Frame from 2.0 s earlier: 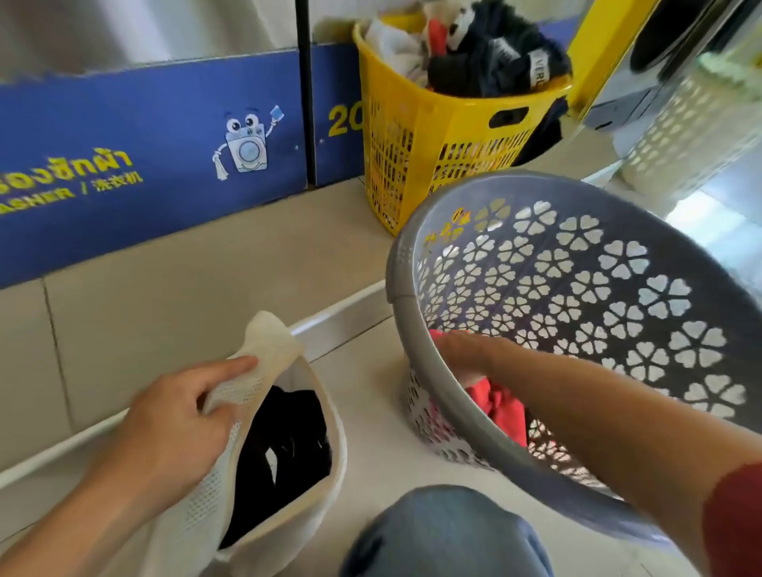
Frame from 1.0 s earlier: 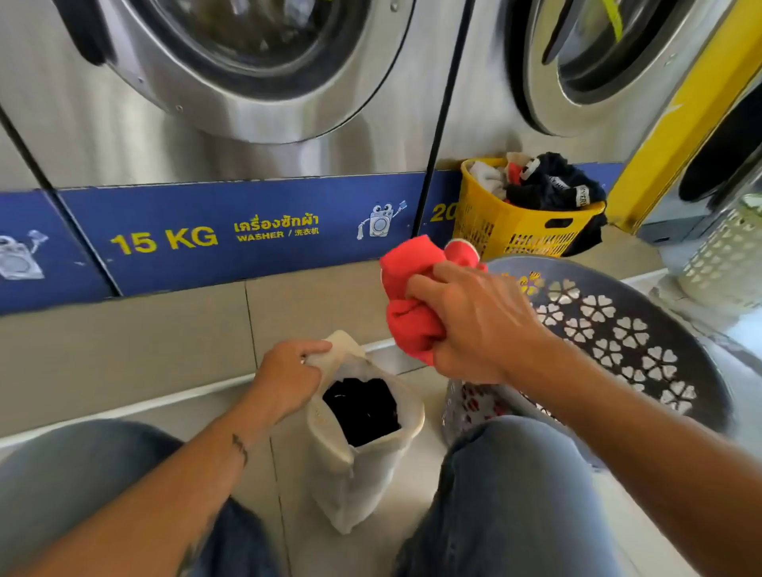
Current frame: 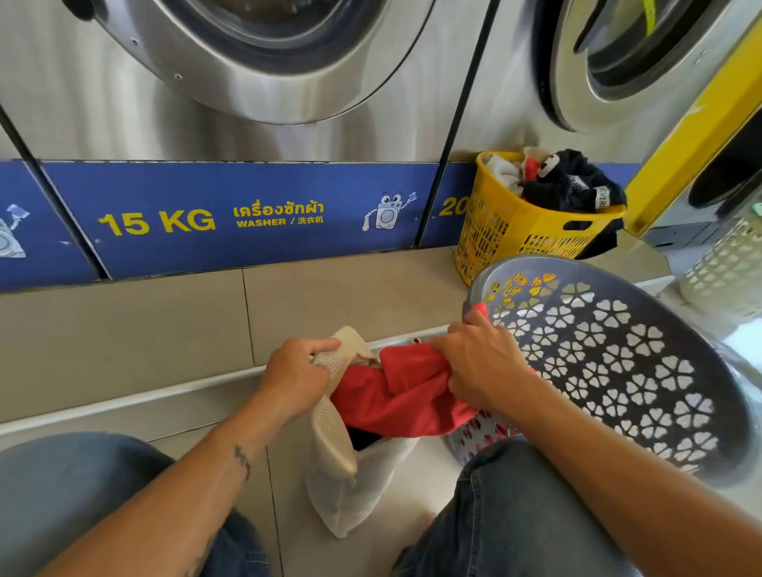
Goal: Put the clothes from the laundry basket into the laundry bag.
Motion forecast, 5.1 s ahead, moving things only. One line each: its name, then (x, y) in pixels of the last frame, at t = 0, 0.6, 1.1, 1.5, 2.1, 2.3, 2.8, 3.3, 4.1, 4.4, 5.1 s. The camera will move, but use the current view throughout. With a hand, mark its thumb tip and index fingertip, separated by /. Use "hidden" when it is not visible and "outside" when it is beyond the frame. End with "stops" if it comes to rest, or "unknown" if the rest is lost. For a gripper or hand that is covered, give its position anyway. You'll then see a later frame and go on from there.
white mesh laundry bag: (354, 454) (337, 459) (332, 455) (335, 458) (337, 459) (337, 460) (330, 463) (331, 459) (319, 461) (328, 458) (313, 459)
red garment: (405, 393) (425, 386) (436, 378) (387, 398) (396, 400) (383, 393) (376, 396) (343, 398) (332, 385) (336, 398) (313, 392)
left hand: (319, 368)/(338, 337) (301, 369)/(321, 339) (306, 364)/(321, 336) (291, 371)/(313, 340) (291, 374)/(315, 343) (295, 373)/(319, 340) (284, 371)/(309, 346) (287, 369)/(312, 344) (292, 369)/(312, 353) (292, 371)/(316, 354) (279, 368)/(307, 356)
right hand: (453, 363)/(437, 350) (365, 394)/(362, 384) (344, 437)/(329, 425) (434, 376)/(410, 315) (474, 346)/(472, 329) (476, 321)/(468, 310) (330, 427)/(316, 408) (341, 393)/(363, 342) (318, 453)/(309, 425) (341, 419)/(323, 403) (305, 440)/(295, 405)

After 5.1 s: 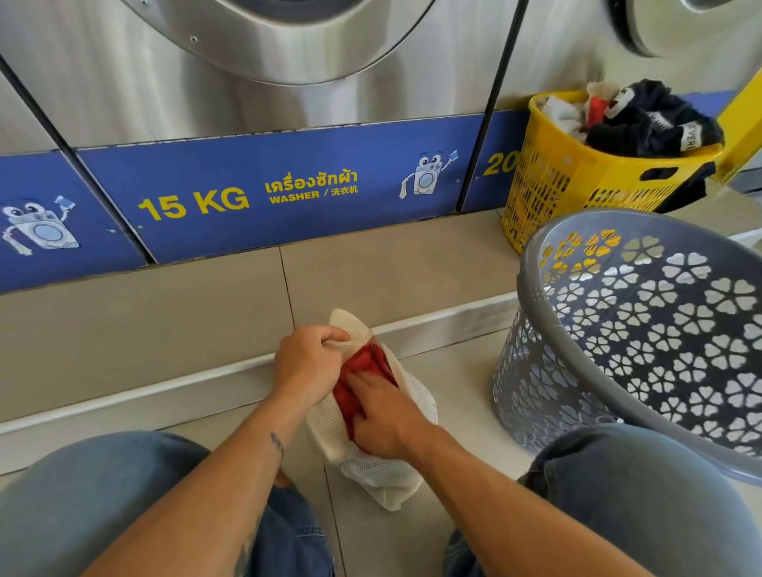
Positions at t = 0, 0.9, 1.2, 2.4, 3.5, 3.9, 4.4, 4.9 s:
white mesh laundry bag: (363, 443) (381, 455) (382, 456) (374, 466) (368, 464) (366, 469) (367, 474) (361, 474)
red garment: (361, 381) (380, 432) (370, 438) (370, 438) (370, 438) (351, 431) (351, 494) (351, 494)
left hand: (322, 350)/(351, 337) (336, 366)/(370, 353) (335, 370)/(370, 358) (351, 373)/(359, 365) (351, 375)/(348, 364) (342, 384)/(351, 379) (336, 419)/(343, 424) (323, 361)/(334, 352)
right hand: (354, 422)/(341, 386) (414, 414)/(417, 414) (443, 455)/(420, 418) (417, 475)/(399, 468) (385, 444)/(394, 451) (378, 442)/(354, 444) (396, 392)/(381, 357) (362, 398)/(360, 399)

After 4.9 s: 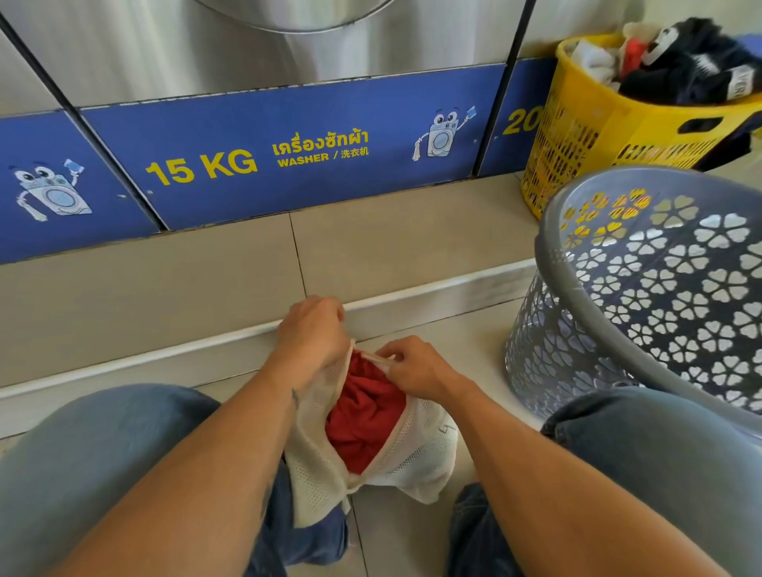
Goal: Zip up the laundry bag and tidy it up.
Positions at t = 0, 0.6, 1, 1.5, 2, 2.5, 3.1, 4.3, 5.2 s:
white mesh laundry bag: (371, 434) (369, 448) (371, 456) (373, 449) (374, 454) (374, 443) (376, 438) (366, 409) (361, 408)
left hand: (334, 325)/(344, 317) (358, 373)/(365, 369) (366, 369)/(367, 366) (370, 359)/(371, 368) (368, 373)/(379, 371) (332, 340)/(332, 340) (377, 355)/(384, 363) (362, 354)/(374, 361) (387, 394)/(400, 391)
right hand: (373, 362)/(371, 363) (390, 362)/(379, 361) (391, 374)/(367, 373) (390, 368)/(383, 370) (394, 369)/(382, 373) (412, 368)/(401, 372) (413, 368)/(400, 373) (413, 389)/(400, 392) (408, 394)/(406, 396)

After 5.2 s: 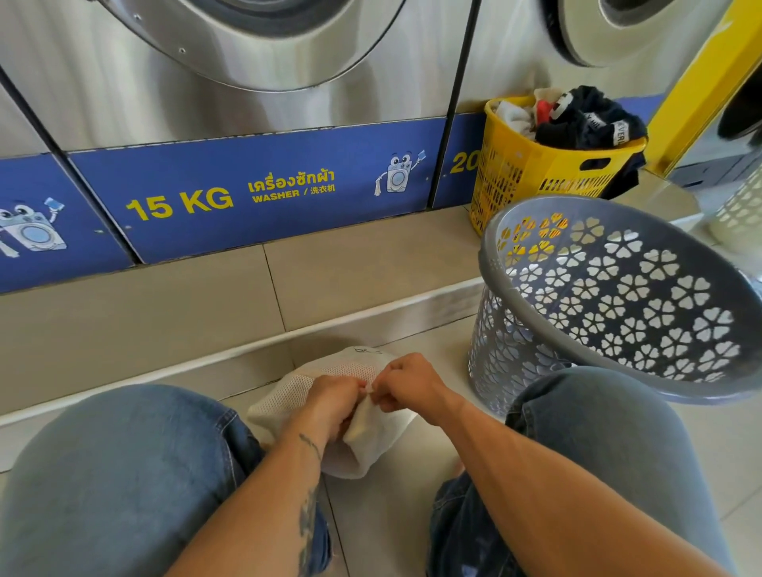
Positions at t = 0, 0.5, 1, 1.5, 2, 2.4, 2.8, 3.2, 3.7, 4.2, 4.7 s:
left hand: (362, 396)/(373, 392) (358, 384)/(369, 378) (371, 386)/(374, 379) (374, 404)/(372, 377) (359, 402)/(382, 379) (362, 394)/(375, 384) (366, 395)/(372, 384) (357, 400)/(364, 380) (353, 387)/(360, 376) (348, 389)/(356, 380) (345, 392)/(351, 381)
right hand: (381, 394)/(379, 396) (370, 401)/(370, 400) (376, 393)/(371, 398) (388, 383)/(380, 374) (382, 393)/(375, 380) (365, 400)/(370, 405) (371, 412)/(369, 412) (369, 416)/(366, 416) (368, 411)/(367, 398) (366, 405)/(350, 396) (364, 421)/(349, 404)

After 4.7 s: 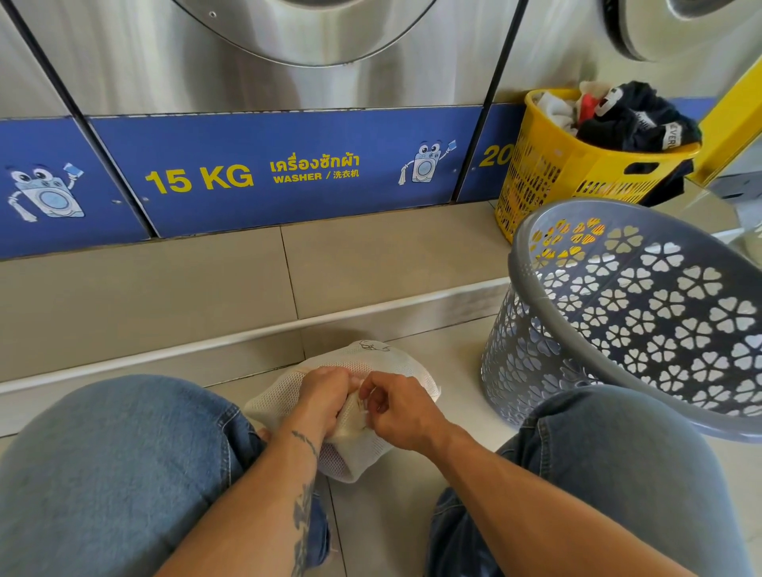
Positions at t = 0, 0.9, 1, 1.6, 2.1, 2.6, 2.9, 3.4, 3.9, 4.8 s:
white mesh laundry bag: (345, 404) (344, 394) (344, 395) (347, 393) (345, 395) (358, 364) (365, 381) (366, 385) (345, 380) (287, 267)
left hand: (357, 389)/(363, 377) (347, 362)/(344, 352) (349, 362)/(345, 353) (350, 366)/(348, 358) (347, 360)/(341, 349) (403, 324)/(407, 312) (310, 379)/(318, 379) (367, 369)/(310, 352) (327, 377)/(314, 346) (269, 247)/(231, 247)
right hand: (375, 420)/(360, 402) (363, 413)/(357, 382) (363, 420)/(357, 385) (366, 407)/(361, 392) (366, 413)/(368, 387) (382, 376)/(383, 359) (397, 393)/(389, 371) (411, 355)/(444, 344) (364, 359)/(396, 342) (315, 252)/(340, 226)

